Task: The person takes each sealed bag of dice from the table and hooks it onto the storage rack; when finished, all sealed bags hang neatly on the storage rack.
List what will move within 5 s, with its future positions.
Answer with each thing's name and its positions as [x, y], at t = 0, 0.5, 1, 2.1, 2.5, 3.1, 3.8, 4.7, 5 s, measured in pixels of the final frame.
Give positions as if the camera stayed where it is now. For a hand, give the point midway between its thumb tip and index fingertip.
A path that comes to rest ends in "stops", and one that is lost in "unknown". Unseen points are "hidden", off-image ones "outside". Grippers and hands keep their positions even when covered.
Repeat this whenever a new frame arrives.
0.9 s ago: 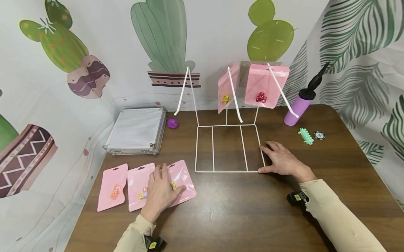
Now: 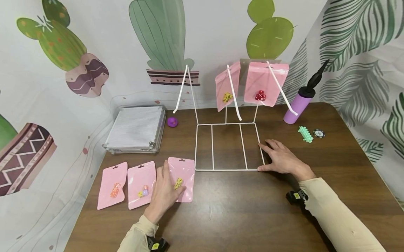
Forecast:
pink bag of yellow dice: [181, 179] [181, 179] [182, 178] [210, 169] [216, 167] [225, 160] [234, 146] [234, 131] [232, 117]
left hand: [175, 174] [175, 174] [176, 173] [204, 163] [209, 161] [217, 154] [225, 140] [225, 126] [224, 113]

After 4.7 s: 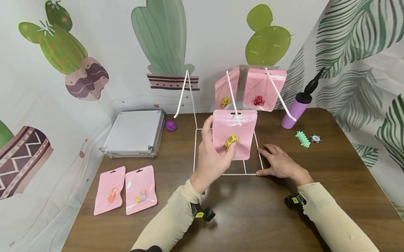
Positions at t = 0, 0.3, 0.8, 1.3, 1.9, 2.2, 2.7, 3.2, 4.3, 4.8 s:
pink bag of yellow dice: [234, 134] [231, 121] [228, 100] [229, 100] [228, 96] stops
left hand: [225, 130] [224, 117] [221, 97] [221, 97] [215, 114] [211, 124] [195, 142] [171, 163] [140, 182] [140, 184]

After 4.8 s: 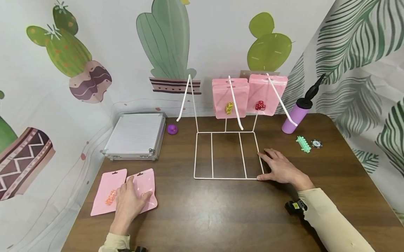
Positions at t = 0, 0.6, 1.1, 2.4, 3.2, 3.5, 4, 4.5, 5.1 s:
pink bag of multicolored dice: [141, 191] [143, 191] [144, 191] [142, 192] [144, 186] [150, 181] [160, 169] [171, 158] [177, 145]
left hand: [141, 186] [141, 186] [139, 186] [138, 187] [140, 179] [145, 174] [156, 163] [167, 152] [174, 138]

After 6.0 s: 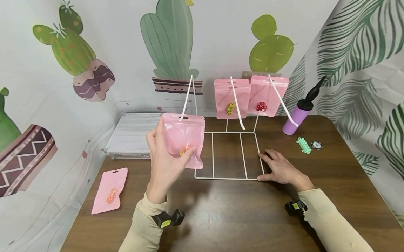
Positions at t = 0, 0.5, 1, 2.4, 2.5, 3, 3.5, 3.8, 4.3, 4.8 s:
pink bag of multicolored dice: [183, 141] [185, 137] [190, 109] [190, 98] stops
left hand: [179, 134] [182, 130] [189, 103] [187, 99] [185, 100] [170, 111] [144, 141] [136, 156] [121, 170] [113, 180]

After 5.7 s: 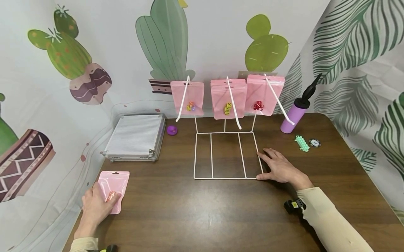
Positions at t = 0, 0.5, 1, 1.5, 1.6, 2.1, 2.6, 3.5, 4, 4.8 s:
pink bag of orange dice: [113, 192] [113, 191] [113, 191] [110, 190] [110, 188] [124, 175] [150, 164] [166, 146] [167, 143] [174, 140]
left hand: [107, 189] [106, 189] [106, 187] [105, 186] [106, 184] [119, 171] [144, 160] [168, 140] [170, 136] [174, 135]

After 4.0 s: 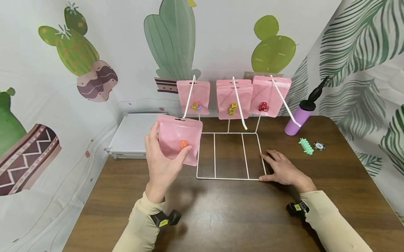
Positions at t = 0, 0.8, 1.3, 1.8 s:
pink bag of orange dice: [179, 140] [183, 138] [187, 129] [192, 104]
left hand: [175, 135] [179, 134] [184, 123] [189, 101]

